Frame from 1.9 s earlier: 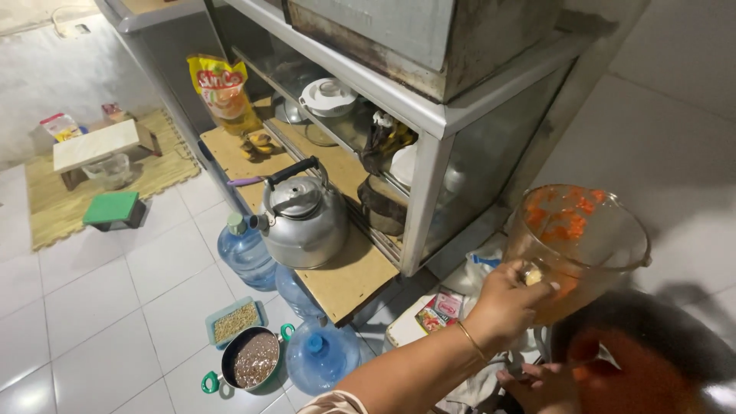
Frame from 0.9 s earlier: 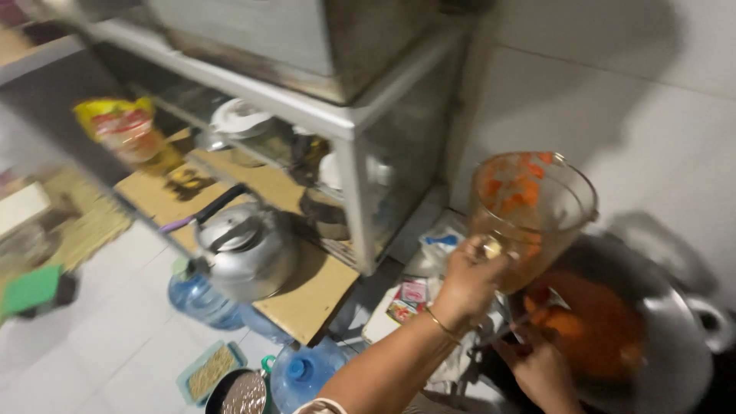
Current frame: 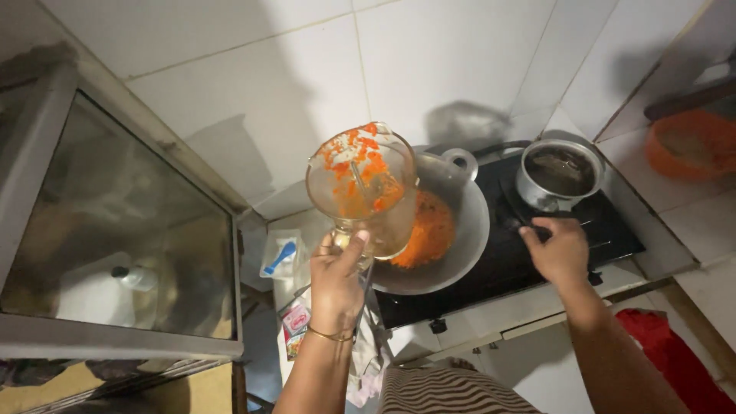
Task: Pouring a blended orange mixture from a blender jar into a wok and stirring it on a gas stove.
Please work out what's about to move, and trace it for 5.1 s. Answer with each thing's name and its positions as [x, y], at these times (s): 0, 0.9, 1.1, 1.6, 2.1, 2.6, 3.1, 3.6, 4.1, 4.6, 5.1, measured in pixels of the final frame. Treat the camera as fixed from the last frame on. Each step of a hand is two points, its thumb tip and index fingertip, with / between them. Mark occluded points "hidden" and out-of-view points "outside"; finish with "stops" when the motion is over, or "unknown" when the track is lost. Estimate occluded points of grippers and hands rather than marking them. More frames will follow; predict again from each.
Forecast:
clear glass blender jar: [367, 193] [390, 190] [389, 185] [381, 184] [375, 183] [375, 184] [373, 179] [367, 177] [374, 174] [363, 173] [365, 174]
metal saucepan with black handle: [559, 177] [544, 164] [522, 129] [423, 35] [375, 44] [355, 55] [405, 38] [568, 114] [563, 161] stops
left hand: [365, 229]/[350, 226] [391, 229]/[368, 236] [388, 219]/[371, 221] [375, 209]/[362, 210] [371, 203]/[358, 198] [370, 204]/[350, 205] [369, 204]/[350, 206] [365, 209]/[335, 222] [377, 202]/[354, 207] [369, 201]/[348, 206] [353, 194]/[345, 197]
right hand: [523, 230]/[535, 221] [544, 216]/[551, 218] [541, 200]/[548, 195] [493, 147]/[490, 126] [466, 154]/[463, 121] [459, 162]/[455, 126] [490, 150]/[486, 118] [575, 187]/[593, 176] [533, 209]/[544, 214] [539, 222]/[548, 226] [538, 207]/[581, 198]

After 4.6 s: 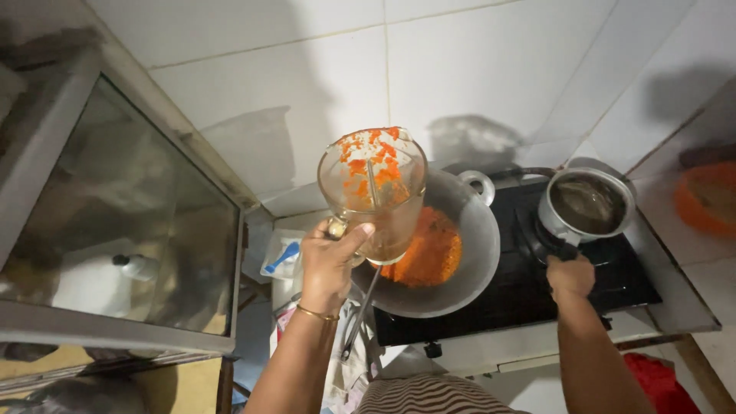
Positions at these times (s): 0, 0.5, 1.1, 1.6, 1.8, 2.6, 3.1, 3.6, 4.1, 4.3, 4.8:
clear glass blender jar: [374, 194] [376, 194] [371, 193] [430, 205] [423, 209] [421, 220] [419, 214] [415, 207] [429, 197] [416, 197] [421, 200]
left hand: [376, 224]/[355, 225] [361, 213]/[352, 214] [382, 191]/[395, 181] [264, 269]/[286, 244] [264, 289]/[284, 273] [260, 308]/[280, 298] [265, 303]/[283, 294] [273, 306]/[286, 297] [268, 311]/[282, 302] [272, 310]/[286, 301] [273, 308]/[288, 300]
right hand: [551, 259]/[560, 264] [552, 245]/[599, 241] [395, 229]/[394, 228] [474, 202]/[499, 218] [473, 206]/[495, 222] [464, 222]/[503, 229] [459, 232]/[502, 238] [443, 260]/[485, 257] [449, 254]/[491, 258] [442, 250]/[484, 256] [444, 250]/[487, 251]

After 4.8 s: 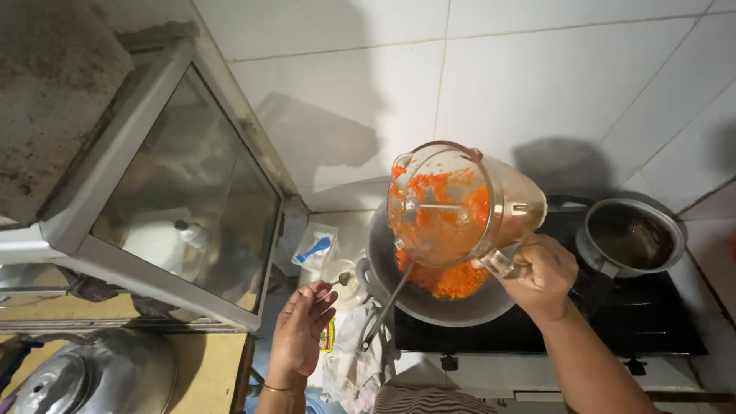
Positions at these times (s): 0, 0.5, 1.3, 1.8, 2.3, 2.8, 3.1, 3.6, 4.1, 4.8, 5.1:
clear glass blender jar: [462, 207] [489, 192] [467, 199] [491, 208] [509, 208] [505, 214] [517, 214] [528, 207] [523, 207] [526, 208] [514, 226]
left hand: [306, 290]/[319, 286] [307, 286]/[320, 282] [305, 285]/[317, 281] [306, 287]/[318, 282] [328, 283]/[338, 280] [342, 280]/[351, 276] stops
right hand: [479, 258]/[522, 265] [536, 208]/[561, 231] [485, 255]/[513, 265] [501, 251]/[526, 269] [509, 243]/[525, 256] [518, 250]/[529, 262] [533, 248]/[539, 263] [542, 248]/[541, 257] [526, 238]/[545, 246] [527, 241]/[549, 248] [519, 241]/[514, 211]

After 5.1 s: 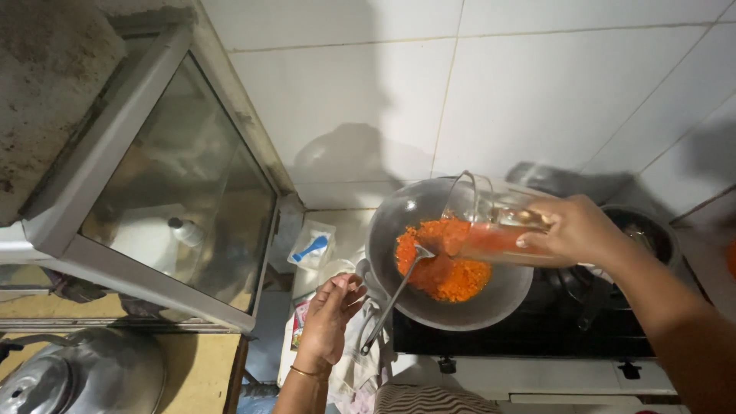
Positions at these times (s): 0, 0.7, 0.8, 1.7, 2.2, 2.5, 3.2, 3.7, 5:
clear glass blender jar: [517, 227] [511, 222] [515, 227] [531, 216] [521, 213] [518, 203] [520, 178] [485, 187] [466, 191]
left hand: [342, 280]/[351, 276] [335, 283]/[345, 280] [335, 283]/[345, 279] [330, 287]/[340, 283] [331, 289]/[342, 284] [336, 285]/[345, 281] [379, 281]/[391, 282] [479, 275]/[478, 251] [492, 248]/[504, 265]
right hand: [523, 242]/[517, 211] [516, 237]/[515, 198] [517, 237]/[516, 199] [497, 227]/[472, 197] [491, 218]/[470, 190] [515, 194]/[515, 147] [537, 206]/[566, 226] [493, 242]/[519, 265] [480, 285]/[471, 260]

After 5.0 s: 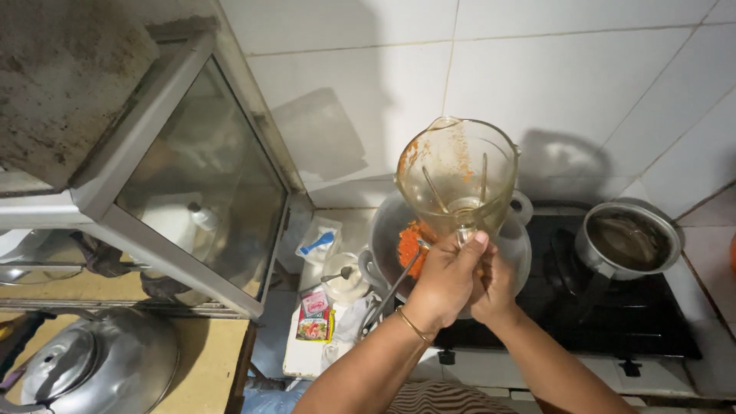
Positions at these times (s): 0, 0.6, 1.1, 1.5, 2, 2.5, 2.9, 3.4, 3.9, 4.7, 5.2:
clear glass blender jar: [458, 181] [486, 183] [491, 182] [489, 180] [477, 178] [467, 183] [474, 188] [471, 188] [471, 193] [458, 180] [440, 143]
long metal spatula: [396, 286] [396, 286] [396, 286] [396, 286] [396, 286] [396, 286] [396, 286] [396, 286] [396, 286] [407, 281] [414, 277]
left hand: [480, 232]/[492, 248] [500, 230]/[508, 248] [504, 231]/[517, 247] [503, 229]/[517, 241] [487, 226]/[502, 240] [472, 226]/[485, 242] [476, 229]/[488, 244] [475, 230]/[487, 246] [475, 233]/[487, 246] [488, 207]/[498, 220] [446, 176]/[451, 194]
right hand: [470, 269]/[464, 247] [478, 273]/[471, 254] [483, 264]/[475, 247] [480, 258]/[474, 243] [479, 255]/[471, 241] [480, 263]/[477, 251] [499, 253]/[491, 247] [477, 254]/[464, 249] [464, 264]/[461, 240] [467, 223]/[456, 220] [393, 305]/[390, 293]

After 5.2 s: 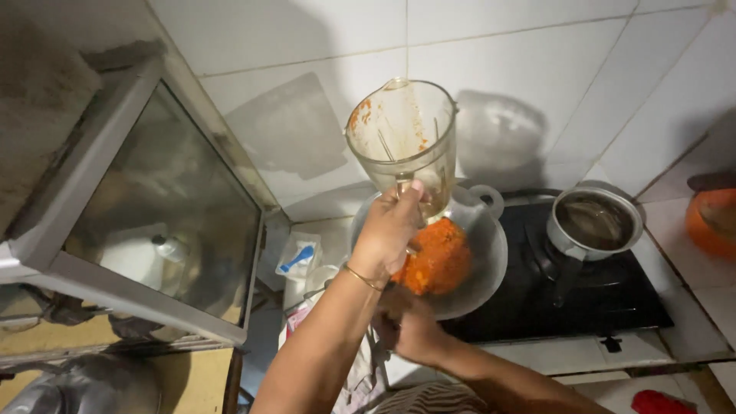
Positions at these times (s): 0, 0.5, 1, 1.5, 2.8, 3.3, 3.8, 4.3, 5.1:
clear glass blender jar: [406, 147] [397, 161] [361, 190] [324, 226] [341, 225] [354, 224] [387, 223] [365, 230] [374, 224]
long metal spatula: [397, 282] [385, 269] [456, 264] [465, 276] [457, 287] [460, 300] stops
left hand: [416, 180]/[423, 197] [405, 191]/[412, 205] [364, 237]/[369, 246] [331, 276]/[345, 285] [347, 277]/[360, 286] [356, 274]/[366, 289] [376, 279]/[371, 295] [335, 259]/[330, 274] [327, 250]/[336, 268]
right hand: [378, 313]/[374, 302] [348, 320]/[338, 305] [483, 304]/[467, 283] [491, 299]/[476, 281] [482, 327]/[482, 317] [442, 293]/[452, 256] [409, 283]/[409, 202] [395, 295]/[416, 206] [409, 270]/[407, 217]

